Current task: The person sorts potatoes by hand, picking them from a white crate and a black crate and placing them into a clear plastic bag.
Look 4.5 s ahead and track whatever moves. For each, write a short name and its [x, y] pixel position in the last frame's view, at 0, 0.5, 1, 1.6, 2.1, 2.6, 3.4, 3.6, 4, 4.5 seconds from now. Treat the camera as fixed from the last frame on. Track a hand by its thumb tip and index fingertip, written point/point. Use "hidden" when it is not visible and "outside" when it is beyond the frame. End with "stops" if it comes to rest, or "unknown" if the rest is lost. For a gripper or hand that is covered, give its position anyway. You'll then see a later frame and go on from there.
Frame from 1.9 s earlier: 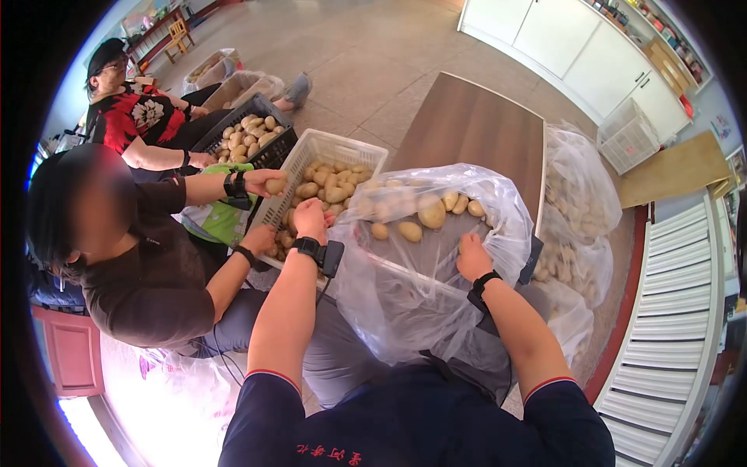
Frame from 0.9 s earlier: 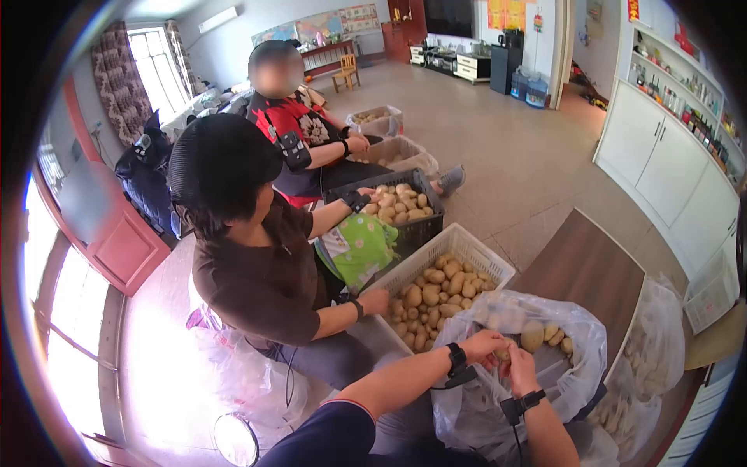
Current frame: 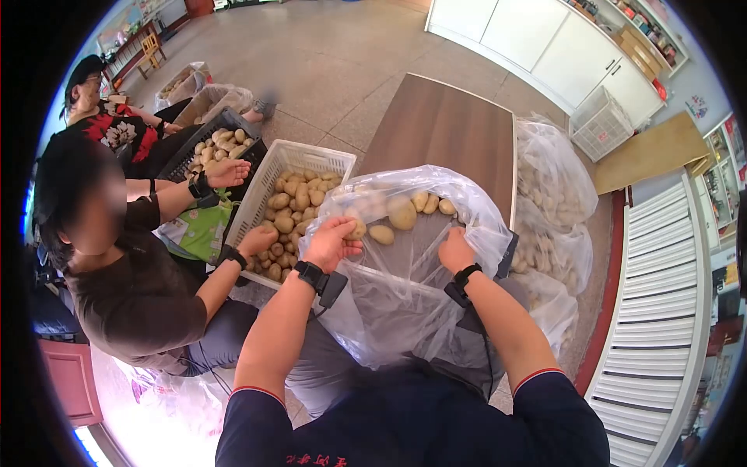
small yellow potato: [356, 230] [355, 229] [351, 227] [349, 225] [347, 225] [340, 216] [309, 214] [300, 216] hidden hidden
small oval potato: hidden hidden hidden hidden hidden [423, 239] hidden hidden hidden [406, 257]
left hand: [352, 222]/[356, 222] [351, 220]/[355, 221] [348, 218]/[352, 218] [346, 215]/[349, 217] [344, 214]/[348, 215] [334, 211]/[337, 211] [303, 210]/[303, 206] [294, 214]/[296, 210] [285, 218]/[283, 212] [315, 216]/[317, 211]
right hand: [446, 241]/[451, 233] [471, 218]/[473, 210] [469, 210]/[470, 206] [462, 210]/[465, 204] [459, 218]/[462, 217] [432, 235]/[441, 217] [400, 277]/[395, 260] [404, 272]/[397, 258] [406, 273]/[400, 261] [407, 259]/[404, 251]

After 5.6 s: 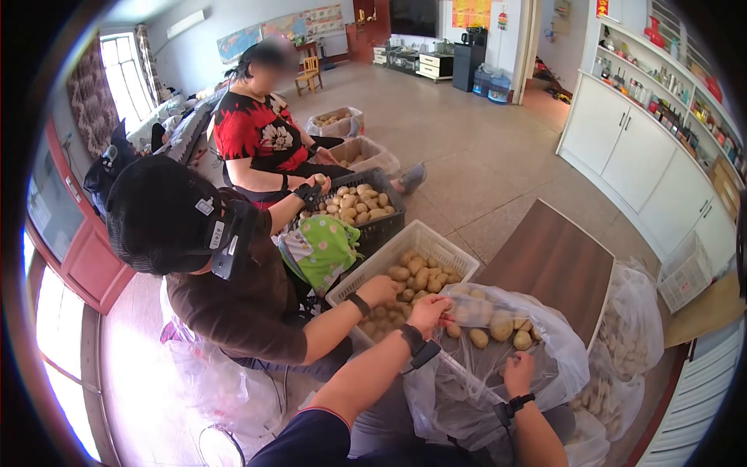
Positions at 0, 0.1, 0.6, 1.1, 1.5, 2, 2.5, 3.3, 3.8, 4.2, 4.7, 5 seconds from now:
oblong yellow potato: hidden hidden [508, 368] [509, 369] [499, 363] [482, 349] [482, 346] [439, 288] [412, 288] hidden hidden hidden
round yellow potato: [522, 340] [522, 340] [522, 340] [522, 340] [522, 340] [522, 340] [522, 340] [524, 338] [519, 339] [514, 343] [508, 349] [506, 353]
left hand: [448, 301]/[450, 300] [443, 298]/[444, 296] [415, 292]/[413, 285] [416, 291]/[413, 286] [448, 305]/[449, 300] [478, 346]/[479, 338] [483, 356]/[487, 340] [437, 284]/[438, 291] [410, 283]/[415, 291] [410, 285]/[412, 292] [445, 300]/[445, 303] [459, 316]/[458, 321]
right hand: [509, 360]/[515, 355] [513, 362]/[521, 356] [508, 375]/[517, 363] [506, 377]/[516, 364] [502, 359]/[501, 359] [493, 343]/[481, 349] [498, 335]/[483, 352] [513, 349]/[522, 339] [516, 354]/[525, 335] [512, 355]/[516, 340] [508, 359]/[513, 344] [507, 362]/[511, 346]

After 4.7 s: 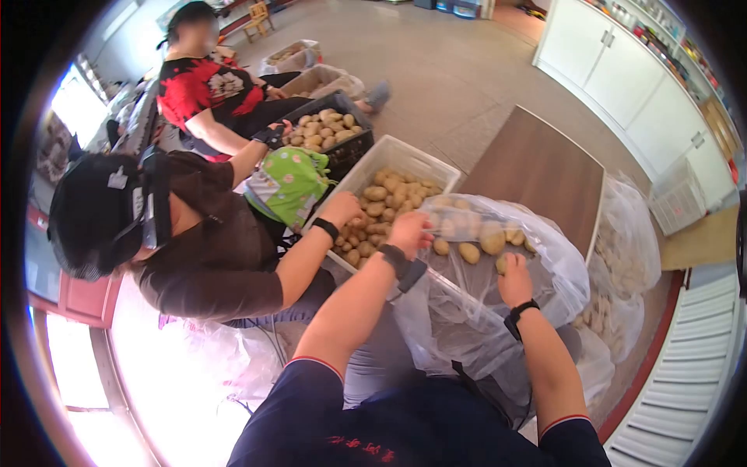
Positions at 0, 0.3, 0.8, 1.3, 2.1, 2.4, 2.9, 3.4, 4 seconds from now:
round yellow potato: [503, 264] [501, 268] [492, 278] [482, 273] [448, 241] [415, 213] [391, 210] hidden hidden
large potato: [493, 238] [493, 238] [493, 238] [493, 238] [493, 238] [493, 238] [490, 238] [490, 245] [493, 275]
left hand: [426, 214]/[427, 218] [444, 231]/[444, 236] [444, 232]/[444, 238] [455, 240]/[453, 243] [448, 226]/[451, 233] [411, 200]/[418, 207] [384, 199]/[392, 206] [402, 203]/[406, 208] [435, 218]/[435, 222]
right hand: [504, 275]/[507, 258] [504, 279]/[505, 260] [493, 288]/[493, 267] [490, 264]/[479, 268] [474, 255]/[471, 263] [494, 260]/[505, 244] [492, 251]/[493, 226] [492, 261]/[492, 237] [495, 292]/[497, 267]

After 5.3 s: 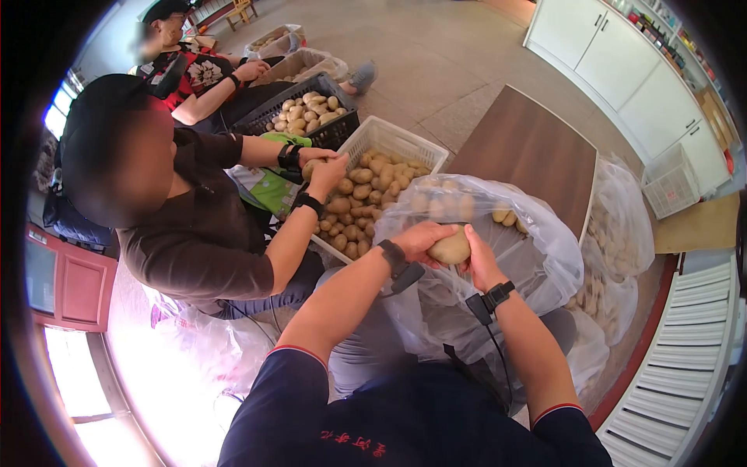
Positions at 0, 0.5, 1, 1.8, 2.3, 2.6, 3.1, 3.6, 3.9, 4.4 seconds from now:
large potato: [449, 246] [406, 196] [374, 195] [357, 199] stops
left hand: [455, 225]/[458, 239] [398, 179]/[408, 187] [368, 187]/[373, 192] [448, 228]/[445, 232] [445, 221]/[442, 225] [446, 220]/[443, 225] [448, 221]/[444, 225] [448, 227]/[444, 231] stops
right hand: [470, 227]/[458, 242] [470, 241]/[462, 251] [502, 244]/[507, 238] [521, 217]/[525, 210] [519, 205]/[521, 205] [514, 209]/[518, 207] [504, 238]/[509, 224] [509, 258]/[519, 236] [506, 264]/[513, 244] [511, 256]/[519, 240]

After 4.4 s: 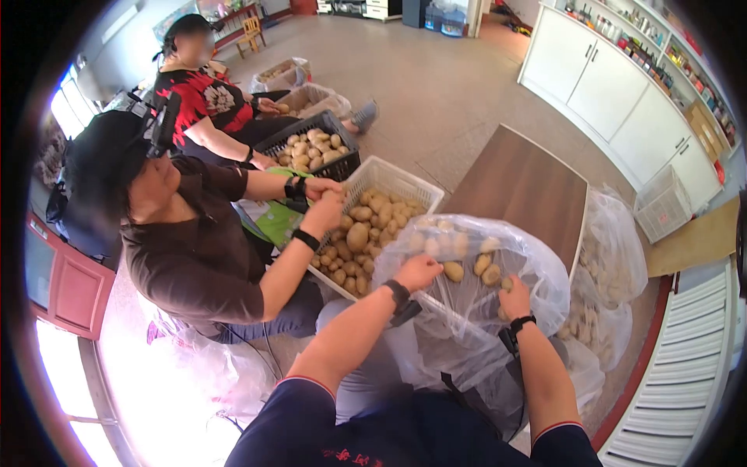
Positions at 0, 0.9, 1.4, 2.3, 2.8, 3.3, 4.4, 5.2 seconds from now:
long pale potato: [507, 284] [462, 281] [451, 269] [388, 229] [370, 231] hidden hidden hidden
oval tan potato: [503, 313] [503, 313] [503, 313] [509, 300] [503, 307] [500, 305] [560, 319] [552, 310]
left hand: [441, 267]/[437, 269] [455, 273]/[451, 266] [452, 263]/[451, 260] [384, 231]/[383, 223] [370, 234]/[372, 231] [381, 236]/[380, 237] [327, 331]/[333, 332] [358, 409]/[359, 408]
right hand: [504, 290]/[511, 274] [474, 272]/[464, 282] [472, 272]/[461, 287] [504, 304]/[514, 295] [499, 312]/[505, 303] [499, 306]/[502, 300] [573, 295]/[559, 298] [565, 291]/[552, 295]

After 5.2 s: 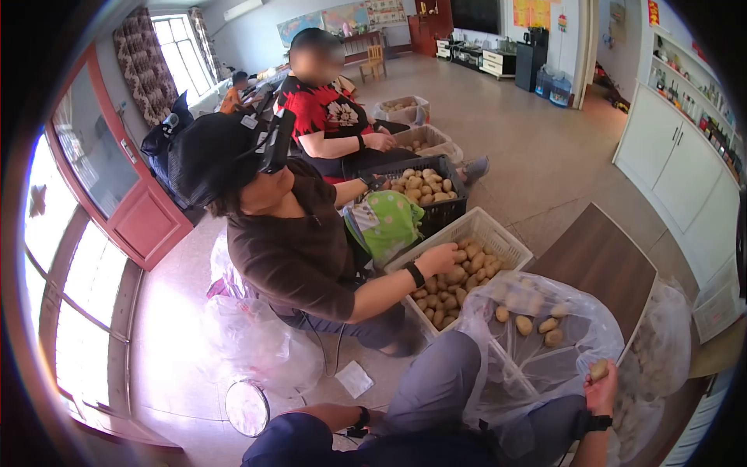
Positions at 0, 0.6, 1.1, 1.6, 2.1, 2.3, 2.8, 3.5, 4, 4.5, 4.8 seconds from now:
oval tan potato: [599, 370] [591, 356] [595, 377] [601, 391] [603, 400] [602, 398] [608, 395] [599, 378] [605, 382] [592, 371] [580, 359]
left hand: [390, 425]/[391, 425] [391, 400]/[391, 400] [422, 372]/[425, 369] [471, 328]/[475, 343] [455, 340]/[458, 348] [463, 334]/[464, 341] [498, 313]/[497, 323] [532, 342]/[532, 346] [572, 464]/[590, 465] unknown
right hand: [614, 360]/[602, 362] [604, 356]/[593, 357] [610, 365]/[600, 365] [613, 376]/[602, 375] [613, 381]/[602, 380] [613, 381]/[601, 380] [617, 386]/[606, 384] [608, 370]/[597, 371] [611, 374]/[601, 373] [602, 364]/[592, 363] [591, 351]/[583, 351]

